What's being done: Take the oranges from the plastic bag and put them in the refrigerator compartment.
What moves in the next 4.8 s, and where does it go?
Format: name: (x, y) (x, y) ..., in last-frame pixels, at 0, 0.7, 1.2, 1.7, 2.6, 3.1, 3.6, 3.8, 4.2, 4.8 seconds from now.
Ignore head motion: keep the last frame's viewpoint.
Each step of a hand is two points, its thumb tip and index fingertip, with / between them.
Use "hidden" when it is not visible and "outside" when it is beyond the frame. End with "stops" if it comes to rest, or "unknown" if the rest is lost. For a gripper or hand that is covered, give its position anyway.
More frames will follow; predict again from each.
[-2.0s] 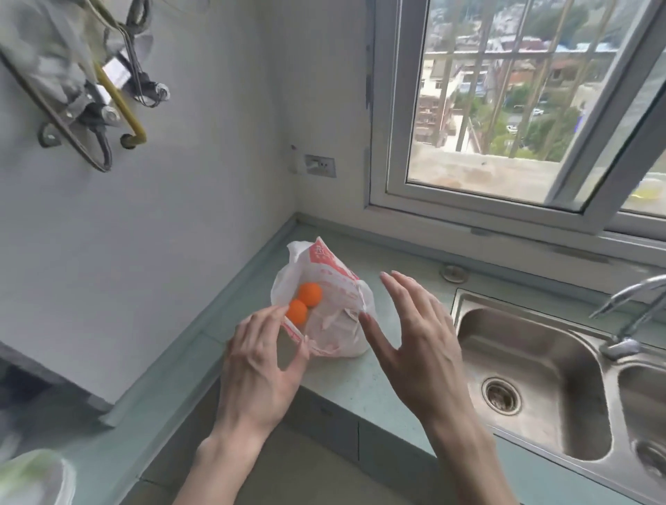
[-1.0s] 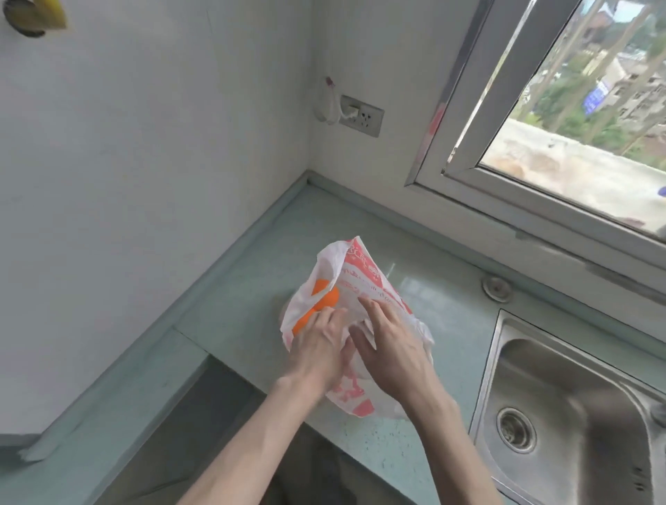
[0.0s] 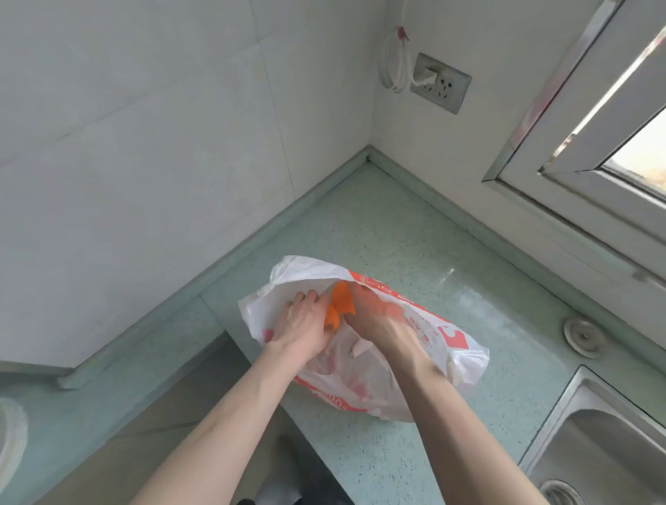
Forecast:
orange: (330, 315) (335, 331) (337, 358) (339, 393) outside hidden hidden hidden hidden hidden
orange: (346, 298) (351, 318) (365, 348) (383, 390) outside hidden hidden hidden hidden hidden
white and red plastic bag: (362, 338) (362, 359) (367, 359) (374, 359) (366, 347) (366, 347) hidden hidden hidden hidden
left hand: (331, 322)/(327, 300) (319, 333)/(328, 316) unknown
right hand: (352, 307)/(349, 295) (348, 324)/(349, 329) unknown

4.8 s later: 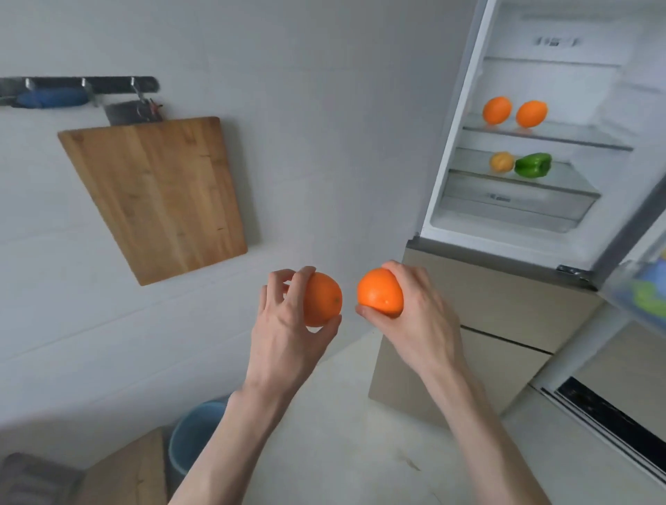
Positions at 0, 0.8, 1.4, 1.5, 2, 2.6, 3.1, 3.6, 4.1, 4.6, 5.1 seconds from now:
orange: (316, 299) (464, 241) (508, 193) (510, 187) (514, 156) (550, 115) (567, 105) (563, 115) (563, 117) (558, 116) (558, 116)
orange: (382, 293) (518, 257) (566, 205) (567, 199) (559, 164) (598, 123) stops
left hand: (339, 318)/(315, 272) (481, 255)/(470, 219) (527, 204)/(512, 172) (528, 197)/(512, 167) (527, 164)/(514, 139) (561, 123)/(550, 99) (571, 114)/(571, 88) (566, 122)/(565, 101) (568, 124)/(569, 100) (567, 124)/(568, 99) (550, 126)/(545, 108)
right hand: (357, 308)/(384, 265) (498, 259)/(530, 232) (550, 206)/(584, 185) (549, 201)/(584, 179) (541, 164)/(575, 145) (580, 120)/(622, 98) (587, 114)/(620, 96) (584, 119)/(612, 104) (583, 121)/(612, 103) (586, 124)/(616, 108) (566, 131)/(588, 120)

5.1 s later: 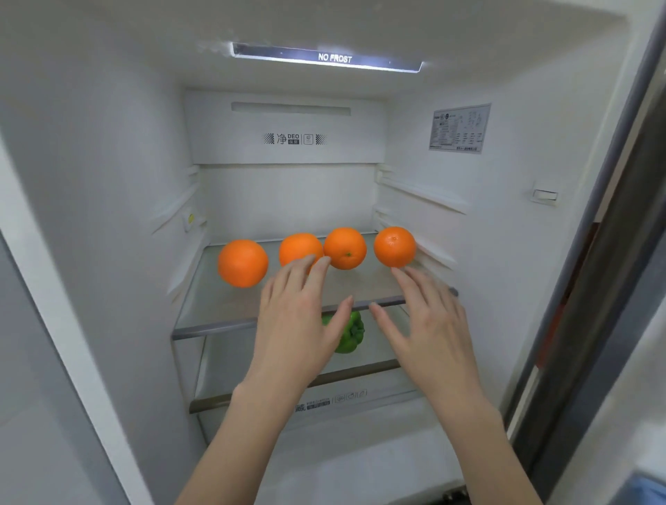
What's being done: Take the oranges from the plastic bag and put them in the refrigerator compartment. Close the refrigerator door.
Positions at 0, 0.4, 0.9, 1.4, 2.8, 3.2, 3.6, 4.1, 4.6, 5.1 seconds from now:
refrigerator door: (633, 416) (633, 416) (633, 416) (633, 416) (633, 416) (633, 416) outside outside outside (457, 438)
left hand: (346, 297)/(324, 259) (354, 366)/(333, 322) outside/(432, 447) outside unknown
right hand: (376, 304)/(396, 269) (399, 369)/(424, 320) outside/(565, 436) outside unknown

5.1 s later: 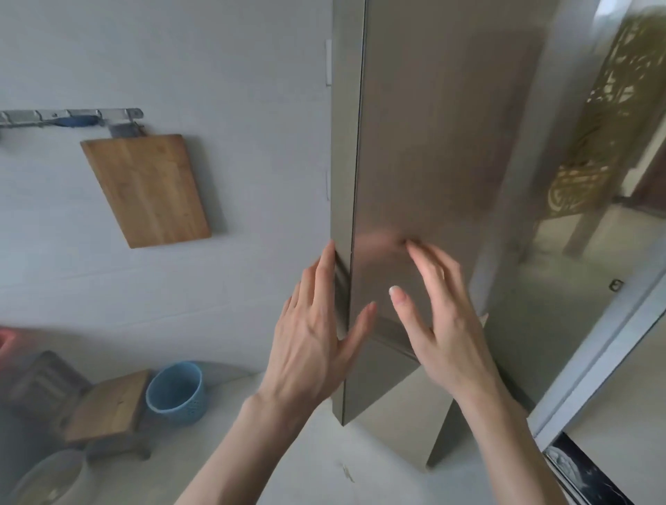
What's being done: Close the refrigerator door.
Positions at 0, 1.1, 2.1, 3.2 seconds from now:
refrigerator door: (432, 177) (408, 136) (422, 159) (451, 148)
left hand: (374, 302)/(329, 241) (328, 213)/(303, 172) (361, 195)/(350, 170) (359, 188)/(356, 166)
right hand: (400, 288)/(411, 242) (364, 213)/(380, 179) (387, 202)/(400, 180) (380, 189)/(398, 167)

